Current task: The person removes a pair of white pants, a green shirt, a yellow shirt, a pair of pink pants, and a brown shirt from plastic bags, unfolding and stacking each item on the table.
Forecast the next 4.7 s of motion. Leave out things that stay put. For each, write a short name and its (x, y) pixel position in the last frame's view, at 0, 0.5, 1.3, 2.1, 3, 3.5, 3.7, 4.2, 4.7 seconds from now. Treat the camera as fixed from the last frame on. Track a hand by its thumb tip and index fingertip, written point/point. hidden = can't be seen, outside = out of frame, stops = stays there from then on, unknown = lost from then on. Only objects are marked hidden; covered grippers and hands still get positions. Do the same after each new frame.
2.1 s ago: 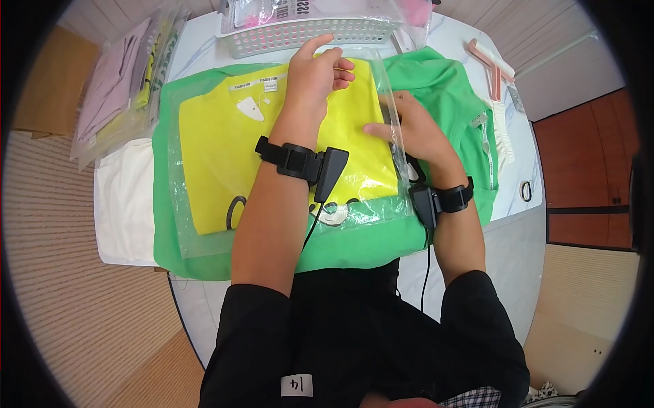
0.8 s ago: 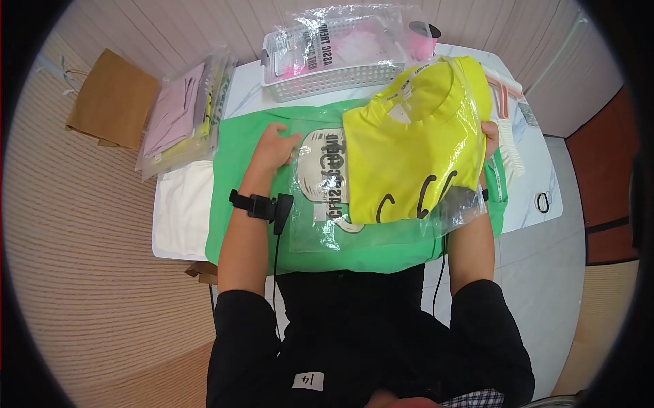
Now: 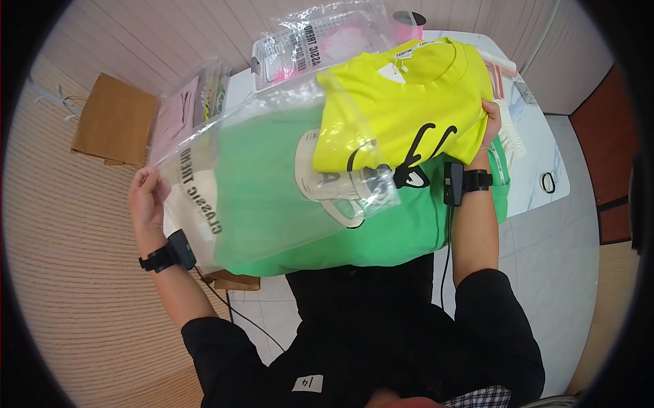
yellow Coffee T-shirt: (404, 110) (401, 138) (403, 134) (403, 135) (401, 136) (400, 135) (402, 135) (420, 133) (345, 131)
clear printed plastic bag: (271, 173) (191, 145) outside (340, 62) (340, 11) (352, 37) stops
left hand: (153, 171)/(153, 170) (85, 153)/(88, 150) unknown
right hand: (483, 102)/(462, 77) (427, 108)/(410, 101) (427, 107)/(409, 98) (427, 107)/(412, 98) (425, 106)/(410, 98) (424, 107)/(409, 96) (428, 106)/(412, 93) (473, 114)/(446, 81) (450, 114)/(428, 82)

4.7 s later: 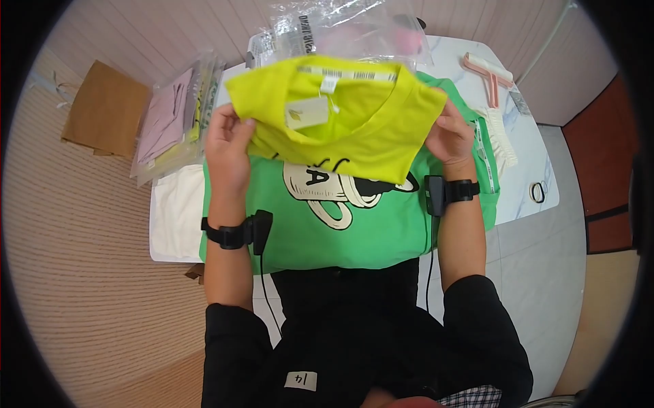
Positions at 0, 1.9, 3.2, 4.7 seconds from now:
yellow Coffee T-shirt: (337, 133) hidden (289, 205) (309, 190)

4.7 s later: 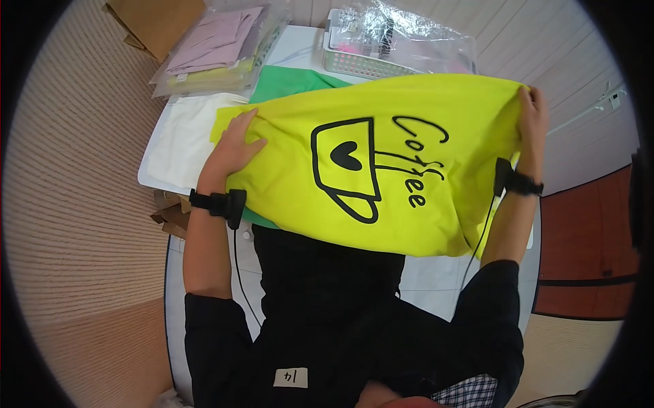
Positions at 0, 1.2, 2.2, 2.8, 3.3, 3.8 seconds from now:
left hand: (261, 140)/(254, 109) (265, 193)/(261, 161) (245, 208)/(250, 199) (330, 85)/(332, 91) (251, 55)/(271, 62) (241, 63)/(263, 60)
right hand: (524, 91)/(523, 91) (464, 247)/(472, 220) (474, 203)/(476, 197) (395, 110)/(390, 113) (388, 113)/(384, 116) (389, 112)/(384, 113)

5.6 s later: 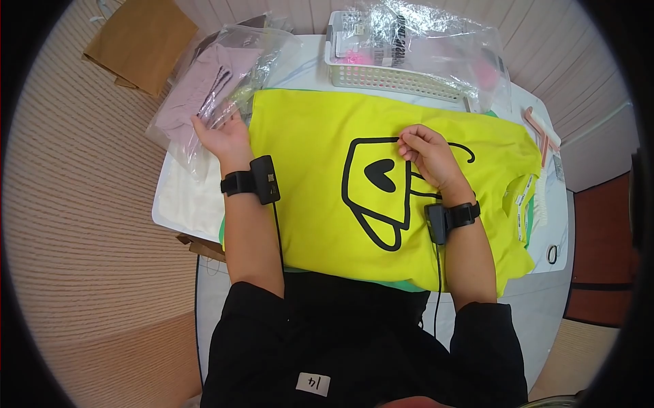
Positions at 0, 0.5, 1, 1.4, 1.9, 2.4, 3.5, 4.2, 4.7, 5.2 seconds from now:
pink pants: (206, 90) (209, 89) (234, 65) (315, 70) (370, 86) (394, 99) (387, 145) (402, 170) (398, 165) (413, 173)
clear printed plastic bag: (220, 87) (226, 85) (266, 68) (338, 94) (378, 109) (393, 118) (324, 109) (272, 92) outside (436, 32)
left hand: (191, 118)/(205, 102) (191, 116)/(205, 100) (187, 108)/(207, 84) (245, 94)/(269, 68) (313, 116)/(337, 87) (336, 117)/(348, 87) (234, 96)/(250, 66) (185, 92)/(195, 56) unknown

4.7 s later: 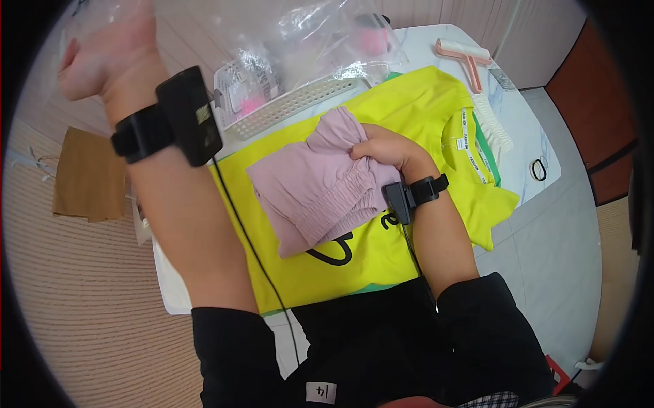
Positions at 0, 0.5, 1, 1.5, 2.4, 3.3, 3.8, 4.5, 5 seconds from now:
pink pants: (317, 184) (335, 182) (321, 187) (320, 182) (320, 186) (320, 186) (320, 186) (320, 186) (324, 174)
clear printed plastic bag: (194, 31) (307, 32) (303, 55) (304, 65) (338, 93) (341, 59) (330, 50) (323, 48) (323, 48)
left hand: (91, 32)/outside (260, 61)/(271, 63) (221, 94)/(227, 92) (206, 103)/(205, 101) (251, 120)/(252, 117) (287, 69)/(266, 54) (283, 82)/(270, 76) (289, 88)/(280, 83) (321, 229)/(321, 197)
right hand: (354, 156)/(333, 140) (356, 154)/(334, 141) (355, 155)/(335, 140) (346, 121)/(337, 115) (360, 108)/(356, 98) (354, 113)/(355, 78) (355, 114)/(349, 84) (358, 112)/(351, 91) (355, 119)/(347, 102)

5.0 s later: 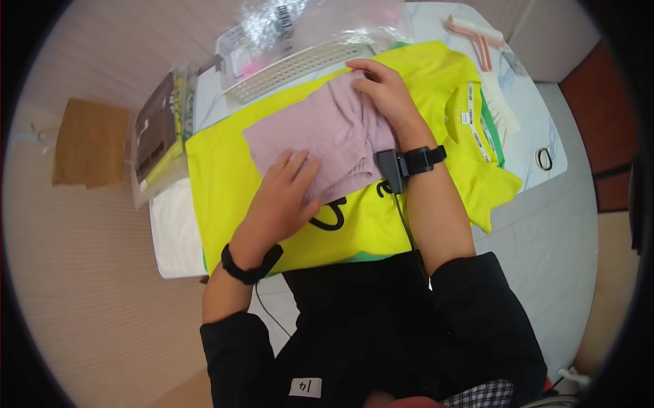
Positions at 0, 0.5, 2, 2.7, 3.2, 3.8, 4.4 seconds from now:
pink pants: (322, 138) (300, 167) (303, 175) (328, 187) (328, 190) (306, 211) (268, 185)
left hand: (314, 191)/(314, 158) (227, 171)/(228, 151) (290, 229)/(278, 201) (201, 232)/(188, 221) (199, 226)/(186, 210) (137, 232)/(132, 216) (111, 250)/(113, 237)
right hand: (356, 83)/(349, 66) (289, 143)/(219, 88) unknown

